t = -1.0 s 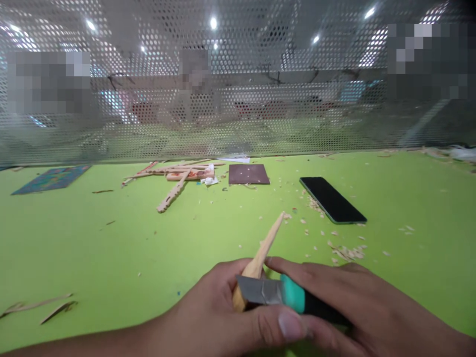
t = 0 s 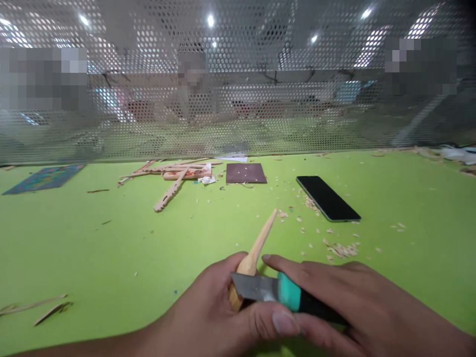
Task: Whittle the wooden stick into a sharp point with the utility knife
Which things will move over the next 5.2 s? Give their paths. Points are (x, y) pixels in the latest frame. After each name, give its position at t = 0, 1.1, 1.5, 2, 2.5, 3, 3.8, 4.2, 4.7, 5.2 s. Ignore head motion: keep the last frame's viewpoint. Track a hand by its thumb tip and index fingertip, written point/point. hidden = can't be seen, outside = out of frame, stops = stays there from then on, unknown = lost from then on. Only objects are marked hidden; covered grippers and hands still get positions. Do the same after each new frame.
tapered wooden stick: (248, 267) (247, 267) (244, 270) (244, 265) (239, 281) (240, 268) (241, 275) (234, 286) (234, 284) (244, 286)
teal and black utility knife: (289, 293) (286, 294) (303, 268) (283, 289) (289, 282) (287, 266) (288, 268) (279, 283) (278, 279) (290, 247)
left hand: (318, 321)/(288, 303) (316, 327)/(286, 301) (294, 296)/(281, 291) (311, 328)/(278, 293) (294, 286)/(291, 303) (273, 268)/(267, 294) (278, 272)/(267, 311) (281, 289)/(254, 329) (279, 280)/(231, 341) (290, 322)/(267, 319)
right hand: (293, 304)/(263, 265) (289, 310)/(265, 263) (302, 286)/(280, 241) (277, 300)/(257, 270) (292, 299)/(270, 256) (288, 279)/(267, 250) (289, 283)/(270, 246) (280, 290)/(259, 264) (282, 298)/(264, 257) (279, 256)/(274, 254)

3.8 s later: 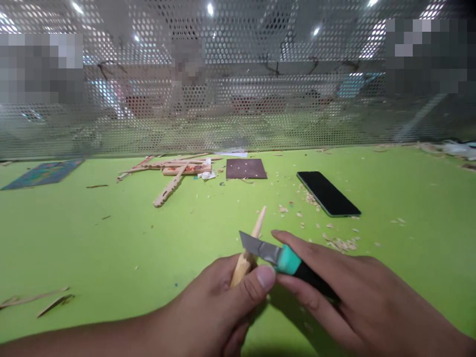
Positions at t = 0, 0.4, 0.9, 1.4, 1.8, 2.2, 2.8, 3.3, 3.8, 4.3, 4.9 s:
tapered wooden stick: (242, 268) (234, 278) (235, 277) (244, 279) (247, 290) (248, 285) (243, 268) (241, 268) (238, 288) (239, 280) (242, 269)
teal and black utility knife: (289, 261) (280, 276) (279, 272) (291, 240) (279, 248) (281, 252) (275, 281) (286, 245) (277, 278) (276, 270) (276, 282)
left hand: (279, 265)/(267, 303) (282, 281)/(254, 320) (280, 273)/(231, 332) (292, 314)/(267, 311) (305, 344)/(269, 298) (286, 295)/(271, 304) (301, 313)/(268, 294) (263, 261)/(253, 300) (307, 322)/(266, 315) (279, 276)/(258, 308) (301, 317)/(253, 322)
right hand: (290, 276)/(270, 240) (280, 282)/(259, 257) (283, 290)/(265, 250) (279, 250)/(275, 248) (271, 260)/(269, 255) (273, 267)/(274, 263) (269, 299)/(282, 299) (279, 260)/(286, 262) (268, 292)/(283, 297) (269, 281)/(274, 283) (266, 300)/(284, 304)

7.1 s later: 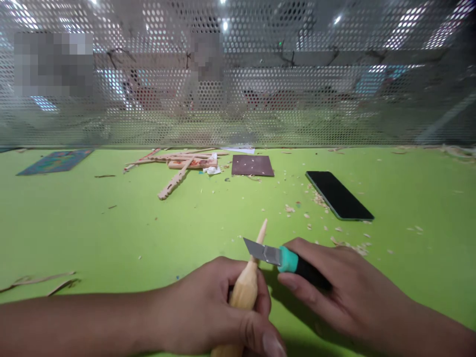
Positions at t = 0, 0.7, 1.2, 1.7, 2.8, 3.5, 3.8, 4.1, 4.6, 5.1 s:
tapered wooden stick: (246, 288) (244, 278) (245, 273) (239, 289) (241, 287) (240, 291) (243, 285) (239, 294) (240, 285) (240, 282)
teal and black utility knife: (288, 261) (284, 293) (285, 290) (288, 281) (291, 263) (285, 283) (292, 262) (288, 284) (285, 280) (288, 265)
left hand: outside/(257, 325) (308, 345)/(249, 323) (305, 330)/(250, 337) (305, 320)/(256, 333) (299, 306)/(265, 325) (297, 303)/(264, 335) (293, 303)/(269, 324) (309, 322)/(284, 342) (289, 287)/(262, 324) (292, 290)/(263, 315)
right hand: (278, 277)/(289, 279) (272, 318)/(294, 314) (276, 307)/(289, 307) (288, 294)/(288, 284) (285, 281)/(285, 269) (279, 304)/(279, 290) (288, 282)/(286, 269) (280, 302)/(288, 301) (282, 299)/(279, 283) (282, 280)/(287, 273)

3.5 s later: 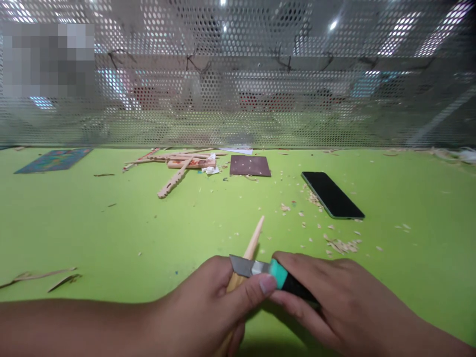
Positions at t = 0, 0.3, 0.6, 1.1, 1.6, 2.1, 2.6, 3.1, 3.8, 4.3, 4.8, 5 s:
tapered wooden stick: (237, 281) (240, 275) (236, 282) (237, 276) (236, 272) (237, 270) (236, 279) (235, 281) (236, 274) (232, 279) (235, 270) (235, 272)
teal and black utility knife: (278, 274) (284, 255) (281, 275) (278, 271) (281, 258) (285, 248) (280, 272) (278, 280) (283, 273) (278, 276) (286, 254) (283, 262)
left hand: (287, 290)/(258, 319) (284, 289)/(263, 310) (297, 302)/(275, 322) (281, 276)/(257, 311) (283, 277)/(258, 303) (274, 264)/(252, 307) (297, 297)/(276, 303) (279, 282)/(255, 300) (286, 295)/(256, 281) (280, 288)/(259, 292) (282, 284)/(257, 291) (290, 299)/(265, 298)
right hand: (272, 291)/(273, 282) (280, 272)/(279, 262) (272, 290)/(281, 292) (275, 286)/(273, 275) (275, 271)/(280, 266) (280, 265)/(282, 255) (269, 282)/(283, 292) (268, 291)/(274, 289) (272, 286)/(292, 295) (273, 293)/(278, 288) (280, 268)/(282, 264) (275, 277)/(284, 279)

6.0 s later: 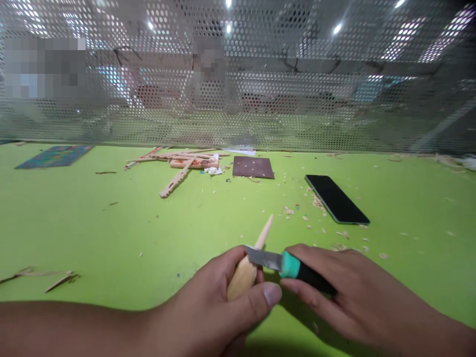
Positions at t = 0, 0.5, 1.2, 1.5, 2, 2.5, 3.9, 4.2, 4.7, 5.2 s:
tapered wooden stick: (243, 277) (238, 283) (241, 269) (239, 276) (243, 267) (246, 260) (242, 281) (240, 284) (247, 284) (247, 281)
teal and black utility knife: (291, 266) (281, 281) (288, 259) (282, 276) (289, 254) (288, 260) (287, 277) (283, 279) (292, 272) (289, 273)
left hand: (294, 298)/(270, 285) (282, 278)/(258, 294) (285, 274)/(267, 290) (283, 276)/(257, 293) (267, 260)/(261, 289) (265, 258)/(260, 282) (299, 293)/(273, 293) (287, 279)/(274, 295) (297, 302)/(270, 289) (291, 288)/(271, 296)
right hand: (282, 278)/(289, 284) (275, 300)/(279, 293) (280, 272)/(288, 280) (268, 290)/(276, 295) (280, 270)/(284, 274) (277, 271)/(287, 284) (275, 293)/(286, 298) (271, 296)/(276, 291) (283, 289)/(295, 293) (282, 295)/(283, 284)

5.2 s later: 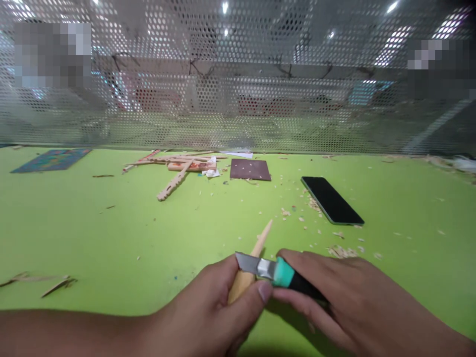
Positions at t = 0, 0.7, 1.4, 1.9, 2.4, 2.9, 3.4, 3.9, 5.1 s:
tapered wooden stick: (242, 283) (245, 272) (245, 272) (242, 282) (242, 283) (245, 276) (240, 283) stops
teal and black utility knife: (283, 274) (283, 290) (282, 289) (295, 267) (285, 274) (290, 257) (285, 279) (286, 277) (284, 285)
left hand: (284, 288)/(266, 297) (298, 314)/(273, 303) (304, 327)/(278, 298) (291, 308)/(269, 301) (289, 302)/(273, 300) (281, 282)/(267, 285) (290, 299)/(271, 301) (299, 322)/(281, 298) (293, 302)/(275, 297)
right hand: (275, 295)/(278, 285) (276, 311)/(283, 302) (271, 312)/(282, 308) (287, 287)/(285, 279) (283, 294)/(281, 281) (284, 272)/(286, 271) (276, 298)/(281, 288) (277, 293)/(286, 293) (278, 300)/(281, 289)

